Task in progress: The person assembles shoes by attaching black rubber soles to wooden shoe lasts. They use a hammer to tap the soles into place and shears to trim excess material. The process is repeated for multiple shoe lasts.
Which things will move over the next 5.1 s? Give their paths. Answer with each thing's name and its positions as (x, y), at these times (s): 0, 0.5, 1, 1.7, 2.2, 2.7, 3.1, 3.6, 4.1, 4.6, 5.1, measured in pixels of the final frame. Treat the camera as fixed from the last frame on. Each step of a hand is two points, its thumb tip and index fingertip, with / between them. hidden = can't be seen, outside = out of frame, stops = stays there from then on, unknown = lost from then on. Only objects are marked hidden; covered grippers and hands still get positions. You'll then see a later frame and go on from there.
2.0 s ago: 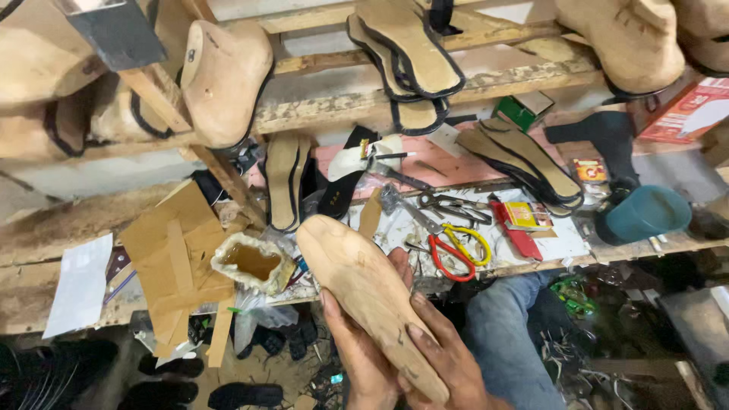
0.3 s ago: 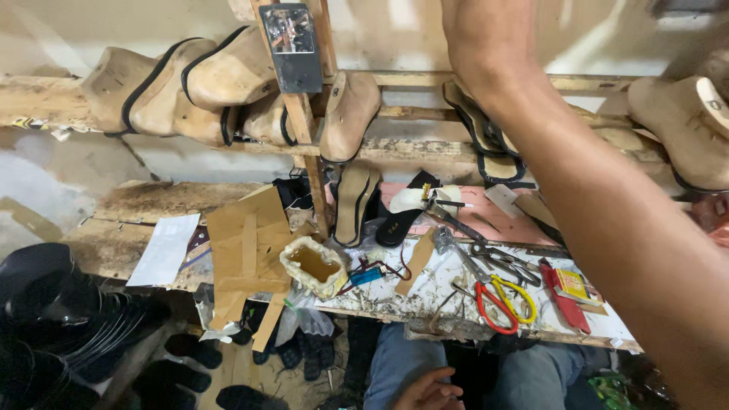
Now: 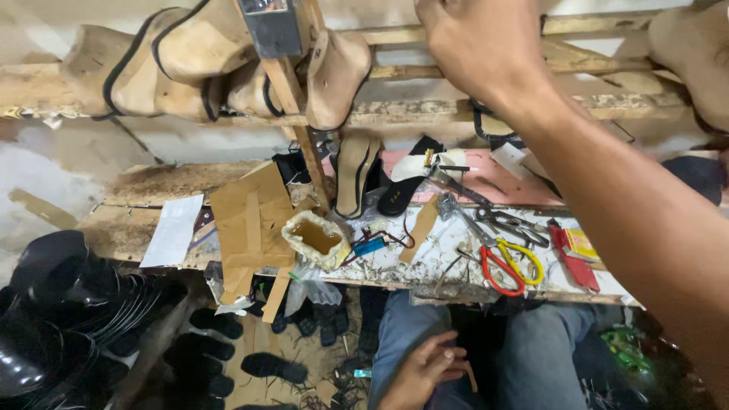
wooden shoe last: hidden (509, 393) (501, 386) (546, 390) stops
black insole with tan underside: hidden hidden hidden hidden hidden hidden hidden hidden hidden (626, 200) (629, 238)
stack of black and tan insoles: (540, 171) (540, 171) (540, 171) (540, 171) (578, 174) (529, 202) (511, 210) (471, 233) (460, 225) (443, 225) (566, 172)
black insole with gold lettering: hidden hidden hidden hidden hidden hidden hidden (511, 211) (596, 204) stops
left hand: (450, 350)/(455, 333) (395, 248)/(396, 237) (543, 136)/(526, 57) (518, 138)/(535, 65) (499, 223)/(501, 193) (521, 219)/(511, 204) (523, 230)/(497, 209) (474, 252)/(473, 239) (479, 242)/(463, 215) (455, 235)/(469, 235) (589, 205)/(573, 199)

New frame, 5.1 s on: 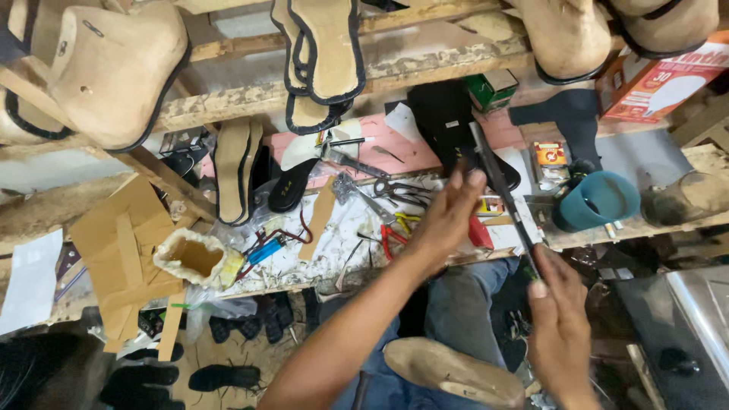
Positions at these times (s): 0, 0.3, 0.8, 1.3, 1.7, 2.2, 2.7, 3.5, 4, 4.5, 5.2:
wooden shoe last: (452, 370) (438, 370) (390, 289) (409, 331) (402, 348) (402, 343) (407, 329) (398, 334) (399, 337) (395, 332) (387, 339)
black insole with tan underside: (503, 199) (374, 249) (367, 286) (407, 312) (403, 339) (404, 335) (411, 324) (401, 329) (402, 330) (399, 325) (389, 334)
left hand: (465, 169)/(457, 161) (357, 229)/(405, 230) (350, 276)/(380, 264) (420, 340)/(419, 289) (403, 362)/(400, 315) (359, 359)/(347, 310) (351, 344)/(341, 305) (357, 329)/(345, 310) (356, 320)/(351, 310) (356, 317)/(351, 306) (356, 329)/(350, 316)
right hand: (529, 288)/(530, 254) outside/(434, 351) (425, 338)/(427, 293) (489, 340)/(496, 310) (392, 372)/(408, 297) (379, 354)/(366, 313) (380, 344)/(370, 305) (370, 347)/(365, 307) (339, 183)/(340, 179) (352, 198)/(350, 192) (404, 307)/(400, 302)

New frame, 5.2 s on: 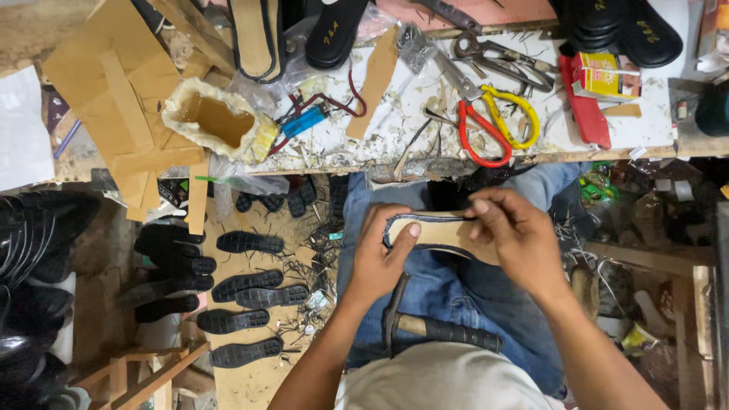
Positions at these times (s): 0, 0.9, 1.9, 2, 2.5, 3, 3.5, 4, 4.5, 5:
wooden shoe last: (456, 243) (463, 238) (459, 238) (461, 241) (459, 238) (462, 240) (460, 239) (465, 238) (468, 243) (472, 247)
black insole with tan underside: (453, 235) (463, 230) (457, 231) (461, 236) (459, 232) (462, 234) (460, 233) (465, 232) (469, 237) (472, 240)
hammer with black-wrapped handle: (435, 328) (435, 328) (435, 328) (435, 328) (435, 328) (435, 328) (435, 328) (435, 328) (435, 328) (448, 297)
left hand: (415, 226)/(408, 211) (413, 219)/(406, 204) (415, 223)/(407, 207) (413, 224)/(405, 208) (409, 219)/(402, 202) (406, 218)/(400, 202) (409, 218)/(402, 201) (414, 224)/(417, 198) (427, 219)/(422, 195) (427, 218)/(418, 202)
right hand: (475, 208)/(469, 200) (421, 36)/(427, 30) (468, 224)/(467, 214) (448, 222)/(446, 215) (435, 223)/(432, 209) (445, 223)/(441, 212) (438, 224)/(429, 206) (438, 253)/(441, 208) (436, 260)/(447, 199) (452, 326)/(445, 300)

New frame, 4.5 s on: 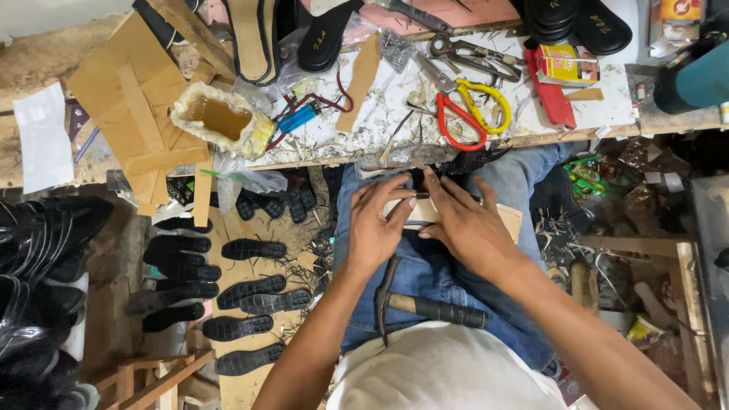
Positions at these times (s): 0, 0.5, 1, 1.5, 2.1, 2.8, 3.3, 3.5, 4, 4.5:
wooden shoe last: (451, 221) (455, 226) (451, 222) (449, 223) (455, 224) (456, 225) (454, 222) (417, 185) (370, 201) (367, 257)
black insole with tan underside: (451, 215) (455, 219) (451, 215) (449, 217) (455, 218) (456, 219) (454, 216) (436, 223) (394, 238) (356, 252)
hammer with black-wrapped handle: (425, 307) (439, 280) (475, 226) (491, 225) (461, 227) (431, 305) stops
left hand: (413, 202)/(406, 179) (413, 201)/(403, 186) (411, 202)/(399, 185) (408, 203)/(390, 178) (403, 197)/(391, 176) (456, 234)/(477, 205) (465, 244)/(513, 207) (410, 166)/(420, 127) (318, 148)/(381, 142) (327, 213)/(380, 216)
right hand: (422, 239)/(429, 180) (439, 300)/(433, 278) (464, 241)/(472, 196) (479, 241)/(486, 194) (457, 243)/(462, 207) (512, 227)/(515, 218) (547, 220)/(535, 211) (486, 239)/(485, 202) (415, 276)/(411, 225) (439, 39)/(435, 29)

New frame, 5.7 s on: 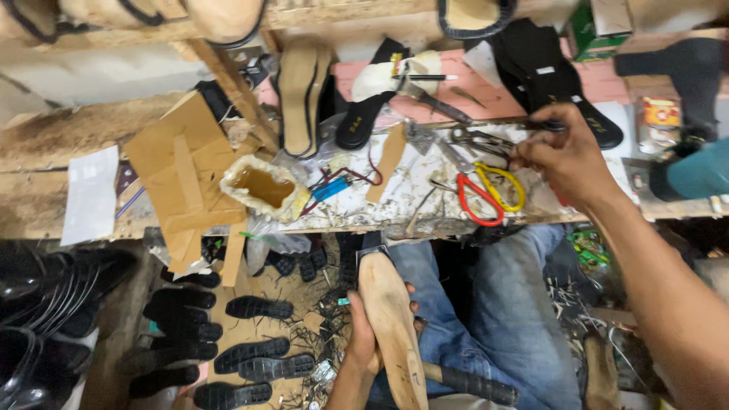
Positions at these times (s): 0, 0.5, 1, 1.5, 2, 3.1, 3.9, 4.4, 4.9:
wooden shoe last: (392, 328) (484, 279) (484, 287) (475, 283) (477, 286) (499, 260) (421, 298) (371, 347) (412, 315)
black insole with tan underside: (384, 319) (485, 274) (485, 283) (476, 279) (478, 281) (500, 256) (415, 289) (368, 340) (416, 303)
hammer with black-wrapped handle: (453, 379) (453, 379) (453, 379) (453, 379) (545, 367) (470, 393) (449, 388) stops
shears with red and yellow handles: (477, 180) (477, 180) (477, 180) (477, 180) (477, 180) (477, 180) (477, 180) (475, 184) (493, 266)
left hand: (353, 290)/(409, 287) (510, 307)/(540, 255) (525, 314)/(523, 252) (514, 311)/(518, 257) (520, 311)/(521, 256) (504, 284)/(494, 218) (365, 253)/(409, 230) (338, 296)/(341, 278) (405, 266)/(387, 242)
right hand: (527, 146)/(535, 128) (612, 250)/(609, 238) (546, 289)/(545, 284) (520, 312)/(529, 298) (570, 395)/(554, 372) outside/(481, 386) (461, 396)/(458, 311) (480, 205)/(500, 186) (472, 304)/(471, 283)

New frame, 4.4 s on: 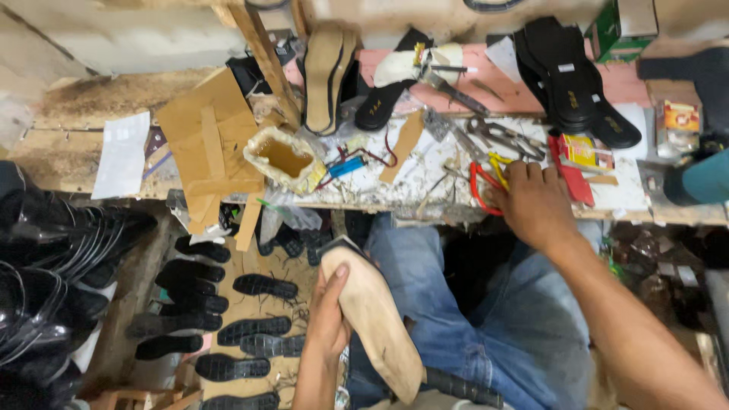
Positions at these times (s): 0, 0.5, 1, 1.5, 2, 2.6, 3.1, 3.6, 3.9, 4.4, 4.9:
wooden shoe last: (371, 319) (415, 291) (448, 280) (444, 283) (441, 289) (410, 283) (438, 277) (461, 236) (489, 281) (424, 192) (378, 187)
black insole with tan underside: (369, 312) (419, 281) (451, 273) (447, 276) (448, 282) (416, 279) (442, 274) hidden hidden hidden (389, 169)
shears with red and yellow handles: (487, 173) (498, 253) (488, 286) (490, 283) (495, 280) (503, 285) (507, 274) (585, 249) (594, 192) (520, 253) (480, 264)
left hand: (344, 267)/(349, 252) (411, 243)/(396, 221) (450, 225)/(442, 203) (455, 233)/(444, 204) (469, 260)/(460, 235) (461, 282)/(453, 248) (465, 243)/(454, 219) (362, 191)/(405, 185) (446, 286)/(465, 246) (453, 251)/(429, 192) (442, 224)/(409, 187)
right hand: (490, 193)/(511, 176) (474, 286)/(475, 268) (479, 330)/(489, 277) (484, 310)/(488, 277) (492, 318)/(498, 270) (511, 320)/(512, 294) (490, 317)/(482, 269) (565, 290)/(537, 240) (574, 222)/(566, 194) (506, 285)/(501, 242) (468, 310)/(472, 255)

